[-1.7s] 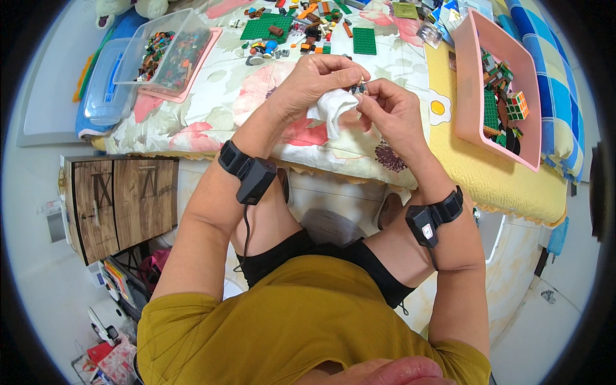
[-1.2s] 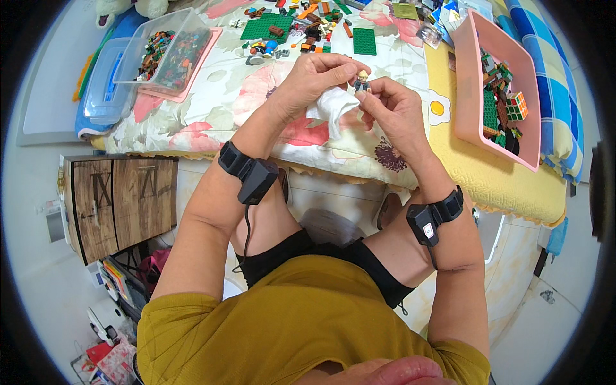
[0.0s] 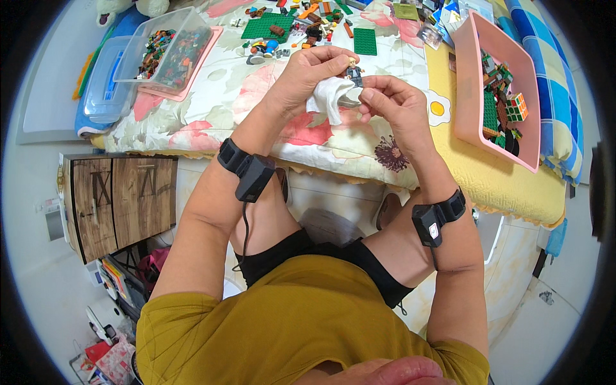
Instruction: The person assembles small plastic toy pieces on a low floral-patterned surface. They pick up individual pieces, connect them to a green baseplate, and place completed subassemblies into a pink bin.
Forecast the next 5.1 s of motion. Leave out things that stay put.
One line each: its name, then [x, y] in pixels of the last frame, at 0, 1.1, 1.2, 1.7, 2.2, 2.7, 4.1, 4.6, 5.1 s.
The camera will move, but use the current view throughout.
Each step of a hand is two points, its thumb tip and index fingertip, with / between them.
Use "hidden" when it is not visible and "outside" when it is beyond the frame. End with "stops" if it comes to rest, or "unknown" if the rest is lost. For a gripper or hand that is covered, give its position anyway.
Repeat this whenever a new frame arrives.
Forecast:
blond toy minifigure in dark suit: [354, 72] [369, 72] [368, 71] [370, 71] [370, 70] [374, 69] [348, 86] stops
white cloth wipe: [331, 97] [349, 122] [350, 121] [351, 120] [346, 118] [340, 106] [333, 108] stops
left hand: [347, 60]/[355, 58] [367, 90]/[362, 80] [366, 90]/[360, 81] [365, 90]/[361, 82] [366, 87]/[361, 84] [353, 68]/[360, 72] [345, 85]/[344, 81] stops
right hand: [367, 90]/[360, 84] [375, 84]/[368, 83] [374, 85]/[368, 82] [374, 83]/[371, 81] [374, 85]/[370, 81] [377, 81]/[372, 78] [392, 79]/[384, 76] stops

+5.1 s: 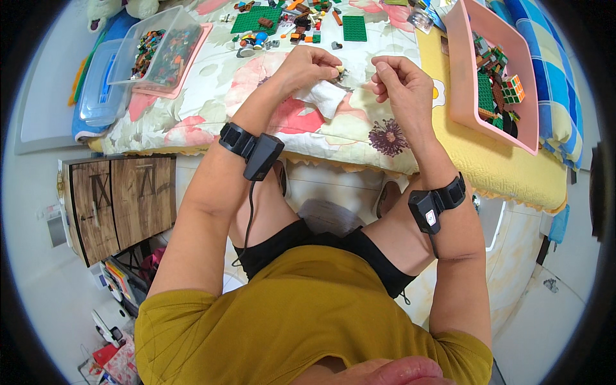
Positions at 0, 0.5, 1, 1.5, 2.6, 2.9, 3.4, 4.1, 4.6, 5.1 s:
blond toy minifigure in dark suit: [342, 72] [339, 73] [338, 71] [351, 64] [349, 73] [348, 77] [414, 54] [490, 84] [453, 70] [397, 58]
white cloth wipe: [325, 97] [324, 99] [325, 98] [316, 88] [315, 94] [317, 100] [317, 97] [327, 98] [334, 95] [337, 77]
left hand: [336, 74]/[339, 67] [334, 76]/[338, 67] [337, 74]/[339, 67] [343, 64]/[355, 58] [342, 67]/[349, 64] [345, 69]/[351, 65] [345, 61]/[353, 66] [352, 59]/[360, 68] [349, 58]/[355, 64] [337, 48]/[338, 49]
right hand: [379, 63]/[372, 62] [378, 64]/[370, 62] [379, 66]/[372, 64] [370, 72]/[363, 67] [357, 76]/[354, 76] [353, 83]/[352, 84] [414, 61]/[414, 59] [489, 88]/[491, 90] [484, 84]/[487, 86] [404, 65]/[408, 61]

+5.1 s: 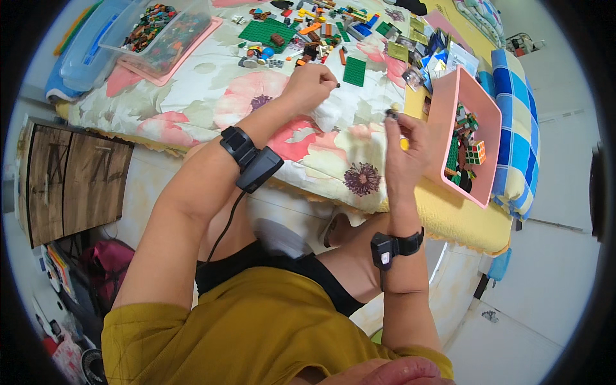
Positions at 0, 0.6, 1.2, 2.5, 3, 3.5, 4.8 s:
blond toy minifigure in dark suit: [391, 114] [387, 108] [398, 111] [417, 95] [399, 104] [411, 115] [381, 115]
white cloth wipe: [324, 112] [335, 126] [336, 131] [343, 145] [344, 154] hidden [330, 161]
small green baseplate: [354, 71] [354, 72] [352, 89] [359, 87] [362, 94] [360, 104] [355, 123]
left hand: [334, 85]/[333, 86] [357, 104]/[360, 89] [352, 100]/[344, 92] [357, 104]/[357, 99] [359, 110]/[359, 107] [334, 93]/[353, 82] [359, 121]/[370, 98]
right hand: [394, 121]/[399, 118] [386, 112]/[390, 111] [400, 114]/[401, 109] [408, 102]/[421, 83] [391, 107]/[412, 91] [403, 115]/[413, 105] [388, 116]/[375, 115]

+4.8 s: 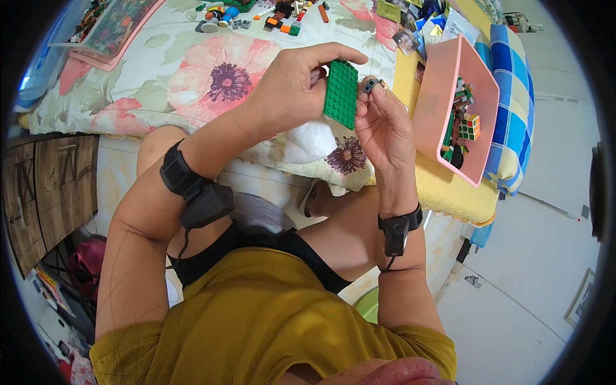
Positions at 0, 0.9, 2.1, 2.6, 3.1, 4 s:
blond toy minifigure in dark suit: [373, 85] [368, 95] [358, 88] [359, 95] [355, 97] [346, 87]
left hand: [346, 91]/[360, 64] [329, 107]/[363, 63] [335, 95]/[361, 71] [332, 97]/[358, 75] [331, 97]/[360, 66] [325, 94]/[344, 68]
right hand: [382, 87]/[366, 84] [358, 96]/[366, 87] [347, 98]/[358, 80] [352, 98]/[361, 87] [348, 98]/[355, 90] [341, 93]/[349, 81]

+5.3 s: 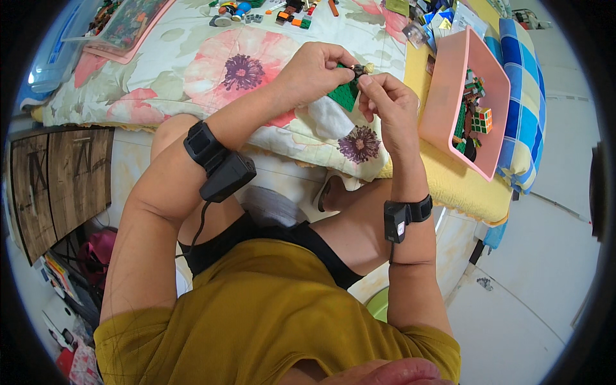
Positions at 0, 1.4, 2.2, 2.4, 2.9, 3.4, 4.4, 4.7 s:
blond toy minifigure in dark suit: [359, 70] [366, 72] [347, 75] [346, 76] [348, 75] [347, 73] [342, 76] [341, 78]
white cloth wipe: [330, 118] [321, 125] [321, 115] stops
left hand: [349, 76]/[354, 70] [344, 90]/[365, 71] [339, 73]/[344, 67] [338, 73]/[342, 70] [338, 74]/[345, 70] [339, 76]/[343, 69] [337, 78]/[341, 74] [335, 79]/[339, 75]
right hand: [363, 78]/[362, 86] [364, 78]/[370, 77] [347, 79]/[355, 77] [348, 81]/[353, 79] [348, 81]/[355, 76] [355, 77]/[356, 74] [347, 75]/[349, 75] [346, 76]/[348, 75]

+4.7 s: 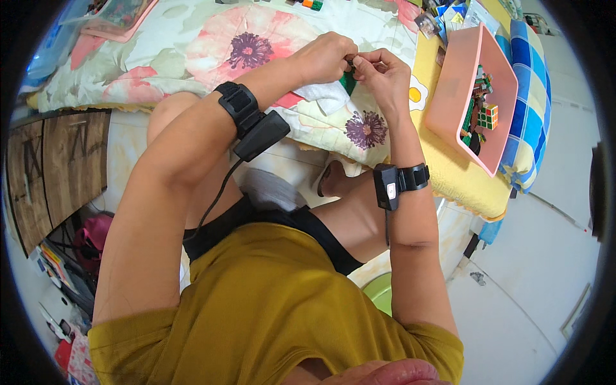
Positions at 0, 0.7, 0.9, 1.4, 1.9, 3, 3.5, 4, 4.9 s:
blond toy minifigure in dark suit: [350, 62] [359, 47] [361, 42] [368, 45] [366, 45] [358, 47] [358, 48] [369, 43] [482, 101]
white cloth wipe: [325, 96] [329, 89] [331, 86] [335, 86] [333, 86] [328, 80] [327, 81] [330, 76] [316, 70]
small green baseplate: [347, 79] [362, 64] [364, 60] [367, 58] [364, 57] [357, 61] [356, 61] [364, 57] [479, 110]
left hand: [344, 62]/[348, 59] [355, 55]/[354, 49] [360, 53]/[360, 47] [365, 53]/[359, 49] [361, 52]/[356, 49] [365, 42]/[358, 43] [363, 41]/[358, 44] [364, 30]/[355, 37] [344, 24]/[341, 33]
right hand: [355, 60]/[357, 60] [363, 62]/[359, 67] [366, 61]/[358, 63] [367, 62]/[363, 67] [366, 63]/[368, 57] [361, 65]/[371, 51] [360, 65]/[363, 55] [370, 62]/[377, 55] [482, 119]/[486, 117]

